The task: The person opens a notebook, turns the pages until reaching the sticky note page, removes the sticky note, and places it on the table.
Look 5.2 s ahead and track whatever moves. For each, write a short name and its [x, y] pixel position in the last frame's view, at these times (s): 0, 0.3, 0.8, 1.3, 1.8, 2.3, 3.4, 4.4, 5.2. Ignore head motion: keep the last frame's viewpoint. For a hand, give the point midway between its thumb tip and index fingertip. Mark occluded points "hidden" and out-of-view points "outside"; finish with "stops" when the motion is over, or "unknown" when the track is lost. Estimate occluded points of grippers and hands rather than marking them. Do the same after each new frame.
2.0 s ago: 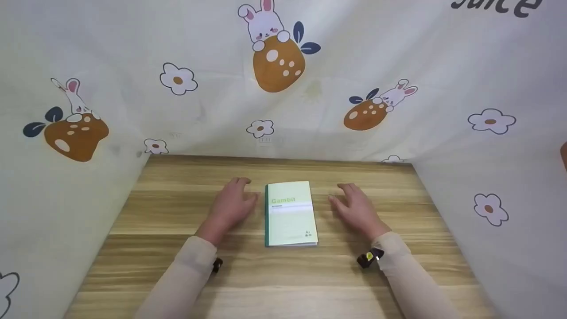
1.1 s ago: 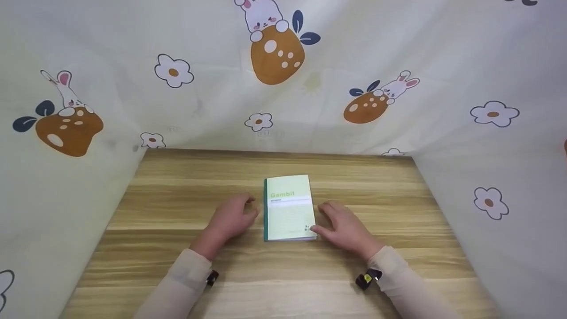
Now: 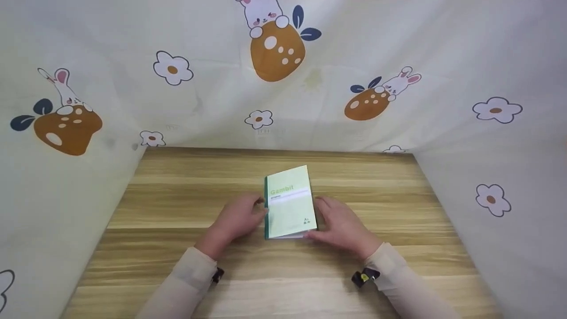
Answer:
green-covered notebook: [290, 204] [289, 204] [289, 202] [288, 202] [287, 202] [285, 204] [271, 205] [267, 207] [266, 206]
left hand: [262, 209] [271, 208] [287, 201] [294, 197] [290, 193] [279, 192] [234, 197] [253, 209] [254, 213]
right hand: [304, 222] [301, 217] [297, 214] [292, 212] [298, 212] [305, 212] [314, 211] [313, 217] [302, 227]

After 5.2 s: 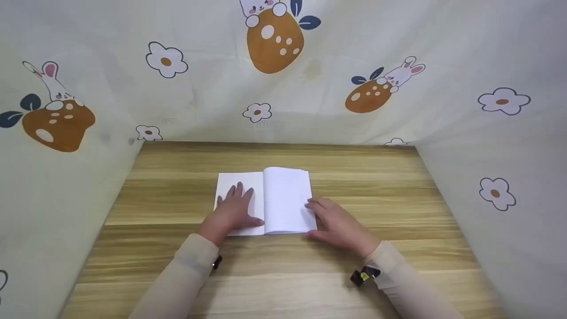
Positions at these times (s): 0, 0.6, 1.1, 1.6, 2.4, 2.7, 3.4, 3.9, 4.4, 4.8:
right hand: [302, 223] [300, 226] [299, 230] [302, 231] [301, 231] [302, 232] [302, 232] [301, 222] [298, 214] [298, 209]

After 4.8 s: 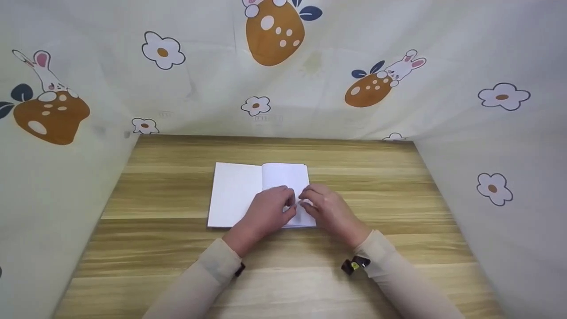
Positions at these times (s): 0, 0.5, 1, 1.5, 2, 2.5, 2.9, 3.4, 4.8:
left hand: [290, 208] [277, 206] [260, 207] [233, 211] [221, 221] [212, 229] [212, 228] [249, 207] [253, 209]
right hand: [297, 203] [305, 194] [295, 206] stops

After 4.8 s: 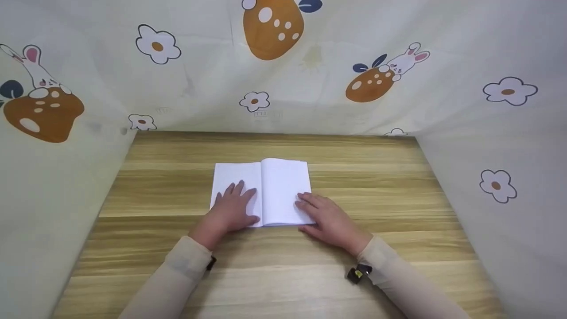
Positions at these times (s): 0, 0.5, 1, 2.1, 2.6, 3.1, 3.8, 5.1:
right hand: [294, 218] [297, 222] [297, 220] [295, 210] [291, 206] [292, 198] [293, 204] [290, 204]

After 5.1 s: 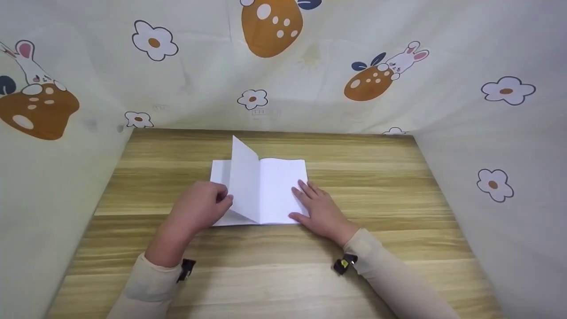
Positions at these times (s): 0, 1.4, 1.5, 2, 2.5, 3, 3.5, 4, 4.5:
left hand: [224, 206] [202, 224] [202, 225] [240, 203] [254, 203] [253, 204] unknown

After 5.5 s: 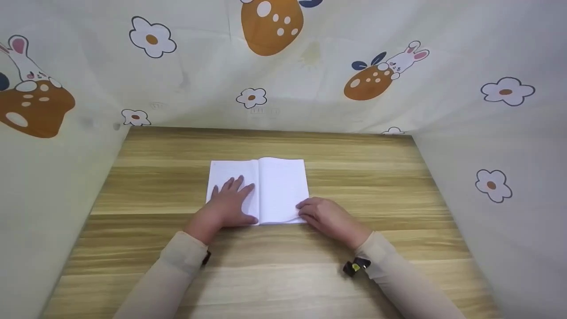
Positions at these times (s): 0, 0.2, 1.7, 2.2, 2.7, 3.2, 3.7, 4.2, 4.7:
right hand: [296, 219] [296, 217] [296, 207] [297, 208] [298, 204] [298, 204] [291, 209] stops

